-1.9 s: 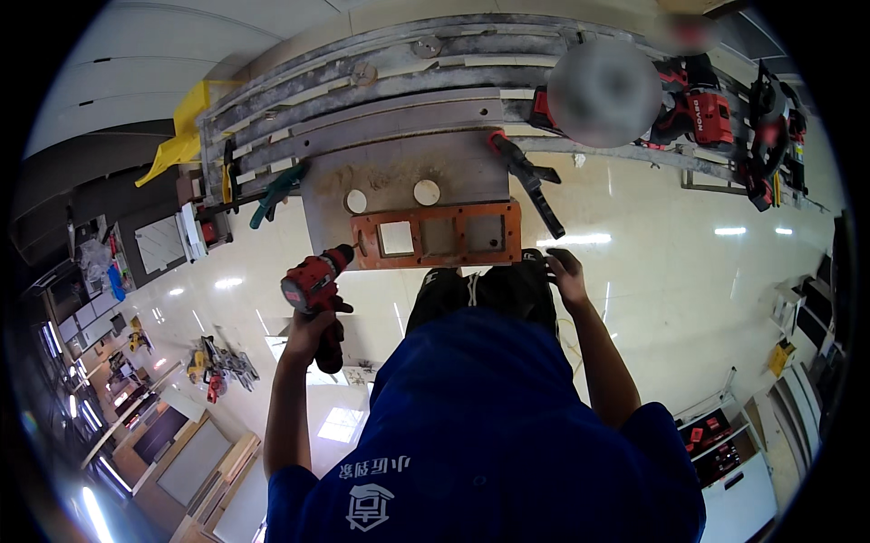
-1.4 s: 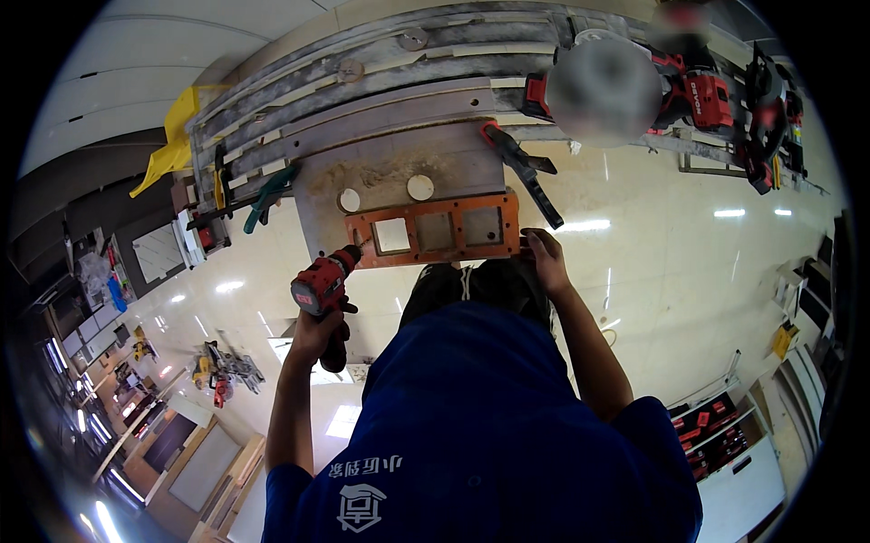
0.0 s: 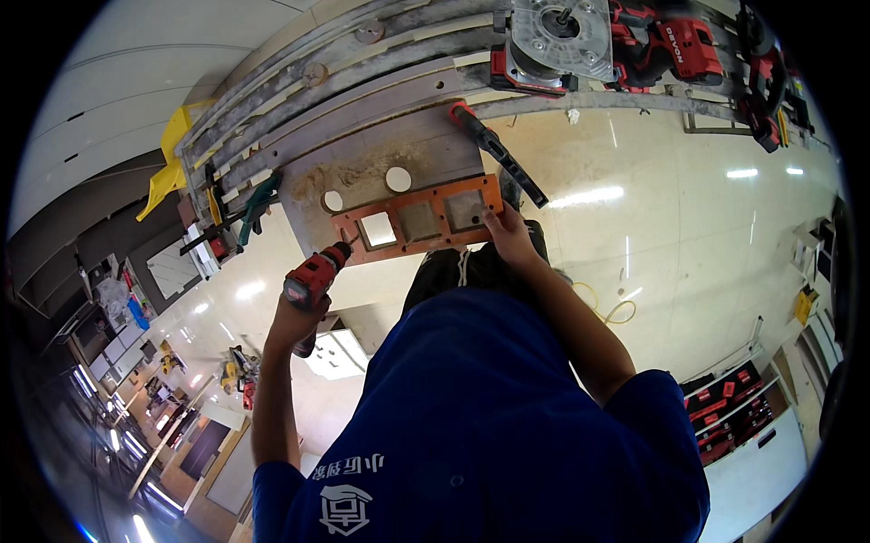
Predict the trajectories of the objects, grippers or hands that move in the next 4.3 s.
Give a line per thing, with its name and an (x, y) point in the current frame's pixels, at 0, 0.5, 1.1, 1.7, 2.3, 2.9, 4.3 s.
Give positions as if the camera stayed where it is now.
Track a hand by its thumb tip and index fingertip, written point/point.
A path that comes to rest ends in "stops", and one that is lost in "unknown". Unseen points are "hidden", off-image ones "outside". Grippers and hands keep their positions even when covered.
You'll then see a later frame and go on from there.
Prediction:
red cordless drill: (313, 280) (315, 281) (316, 283) (310, 300) (307, 313) (323, 319) (363, 279)
left hand: (326, 303)/(318, 284) (325, 300)/(320, 285) (326, 304)/(318, 287) (322, 319)/(315, 304) (323, 329)/(316, 312) (338, 334)/(332, 321) (373, 298)/(368, 287)
right hand: (486, 206)/(480, 207) (484, 209)/(485, 208) (499, 222)/(506, 213) (364, 242)/(360, 233) (356, 222)/(352, 213) (370, 13)/(375, 8) (525, 247)/(528, 245)

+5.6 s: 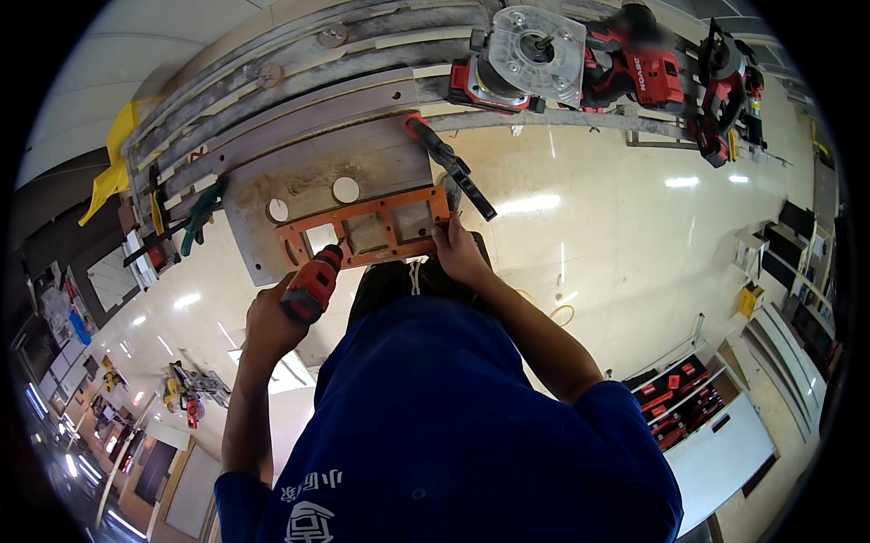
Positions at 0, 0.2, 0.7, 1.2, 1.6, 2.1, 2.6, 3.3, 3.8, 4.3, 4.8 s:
red cordless drill: (313, 286) (313, 289) (310, 293) (274, 329) (262, 336) (248, 304) (258, 320) (239, 320) (245, 329) (149, 304) (161, 166)
left hand: (316, 303)/(308, 275) (314, 306)/(308, 280) (311, 312)/(306, 288) (291, 342)/(282, 329) (281, 346)/(279, 338) (265, 317)/(262, 308) (276, 333)/(276, 329) (261, 332)/(255, 320) (265, 340)/(263, 333) (168, 299)/(147, 285) (174, 182)/(156, 157)
right hand: (435, 227)/(443, 217) (436, 226)/(442, 217) (445, 259)/(457, 238) (348, 240)/(348, 234) (343, 232)/(343, 221) (352, 16)/(358, 9) (364, 28)/(369, 21) (392, 17)/(396, 8) (391, 16)/(401, 0) (385, 224)/(380, 216) (464, 299)/(466, 284)

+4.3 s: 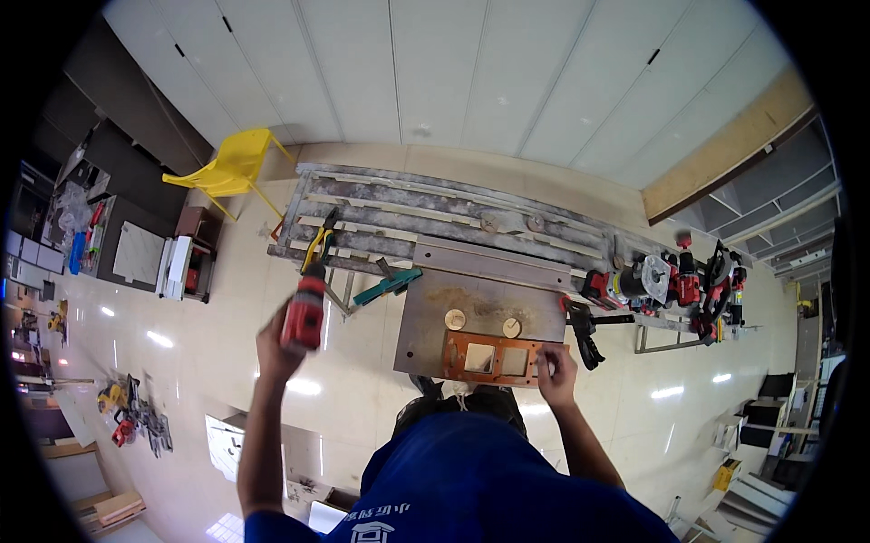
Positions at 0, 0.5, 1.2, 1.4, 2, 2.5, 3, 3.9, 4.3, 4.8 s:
red cordless drill: (304, 314) (348, 216) (353, 222) stops
orange router template with square openings: (503, 361) (503, 361) (503, 361) (502, 356) (508, 358) (492, 317) (518, 254) (490, 278) (472, 304) (486, 320)
left hand: (306, 326)/(296, 296) (334, 237)/(335, 204) (327, 235)/(344, 204) (330, 230)/(340, 200) (340, 333)/(345, 323) (406, 347)/(410, 338) (427, 307)/(434, 259) (462, 285)/(469, 273) (448, 309)/(464, 298) (457, 322)/(481, 309)
right hand: (543, 354)/(544, 348) (557, 424)/(562, 413) (541, 402)/(552, 399) (549, 373)/(554, 376) (563, 373)/(556, 374) (538, 347)/(535, 341) (578, 298)/(582, 285) (604, 381)/(609, 373) (561, 386)/(569, 371) (525, 336)/(525, 319)

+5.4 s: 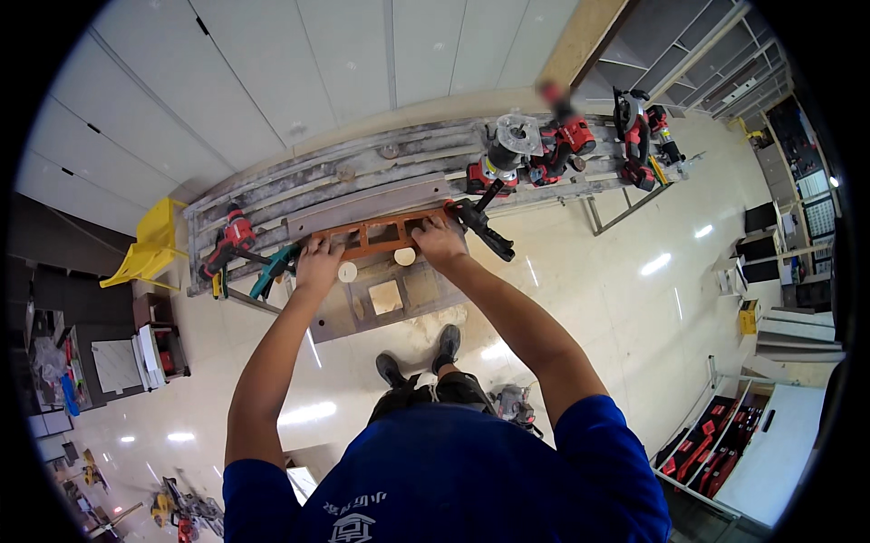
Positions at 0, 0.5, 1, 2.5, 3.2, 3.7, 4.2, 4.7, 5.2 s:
orange router template with square openings: (381, 233) (386, 287) (370, 259) (418, 324) (413, 287) (426, 322) (411, 309) (382, 379) (174, 301)
left hand: (329, 263)/(337, 246) (334, 319)/(346, 297) (318, 298)/(327, 278) (374, 364)/(379, 346) (367, 337)/(379, 317) (377, 362)/(389, 342) (366, 356)/(376, 336) (343, 419)/(347, 408) (190, 352)/(194, 353)
right hand: (423, 242)/(421, 236) (433, 289)/(427, 282) (416, 262)/(410, 253) (467, 326)/(466, 320) (470, 288)/(464, 275) (477, 325)/(475, 316) (465, 314)/(461, 304) (428, 383)/(416, 364) (408, 364)/(402, 352)

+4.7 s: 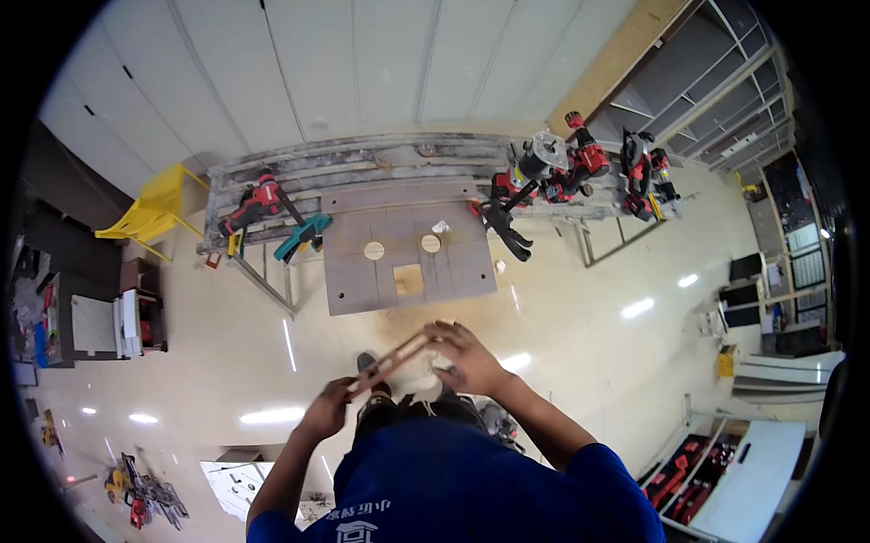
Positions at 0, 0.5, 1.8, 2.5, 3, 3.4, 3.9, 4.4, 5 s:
orange router template with square openings: (390, 362) (185, 249) (249, 201) (255, 201) (255, 198) (253, 194) (243, 203) stops
left hand: (346, 398)/(352, 386) (196, 302)/(200, 305) (228, 238)/(223, 227) (232, 235)/(228, 224) (233, 234)/(229, 221) (226, 222)/(227, 206) (276, 251)/(282, 228) (297, 252)/(299, 252) (279, 254)/(278, 255)
right hand: (443, 363)/(435, 342) (425, 343)/(420, 331) (290, 237)/(312, 251) (293, 234)/(314, 247) (292, 235)/(309, 245) (291, 240)/(308, 248) (292, 236)/(305, 247) (318, 257)/(326, 253) (499, 244)/(508, 233)

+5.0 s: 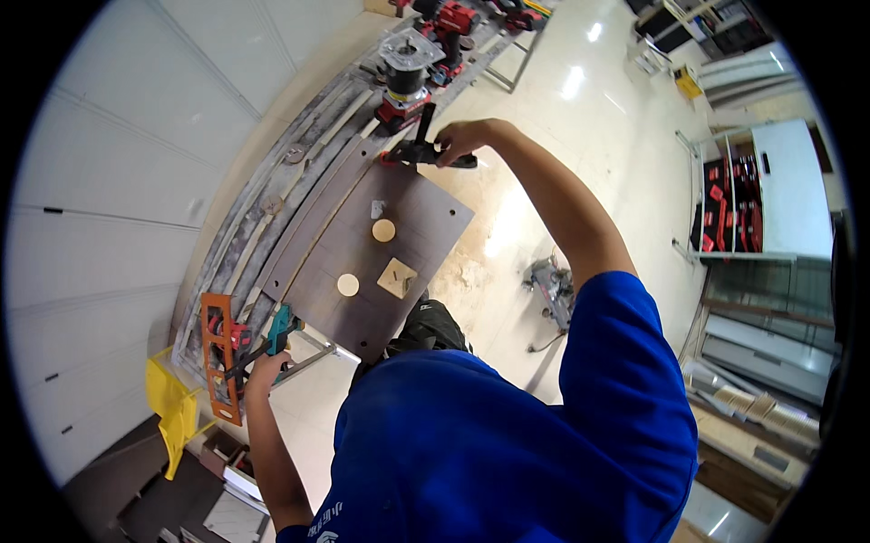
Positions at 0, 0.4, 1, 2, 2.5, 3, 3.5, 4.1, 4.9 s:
teal bar clamp: (277, 334) (286, 336) (288, 331) (292, 328) (294, 330) (297, 351) (304, 359) (303, 367) (221, 374)
black and red bar clamp: (421, 153) (426, 156) (432, 153) (428, 153) (432, 151) (429, 149) (423, 151) (484, 145) (245, 289)
left hand: (287, 356)/(286, 355) (295, 358)/(294, 359) (298, 348)/(298, 350) (303, 346)/(305, 354) (305, 348)/(304, 355) (307, 367)/(306, 369) (312, 374)/(313, 380) (313, 381)/(316, 391) (239, 386)/(210, 379)
right hand: (440, 169)/(436, 147) (435, 177)/(435, 174) (438, 175)/(446, 170) (432, 173)/(442, 168) (439, 171)/(445, 167) (439, 170)/(445, 164) (435, 172)/(440, 166) (507, 161)/(509, 155) (269, 285)/(238, 268)

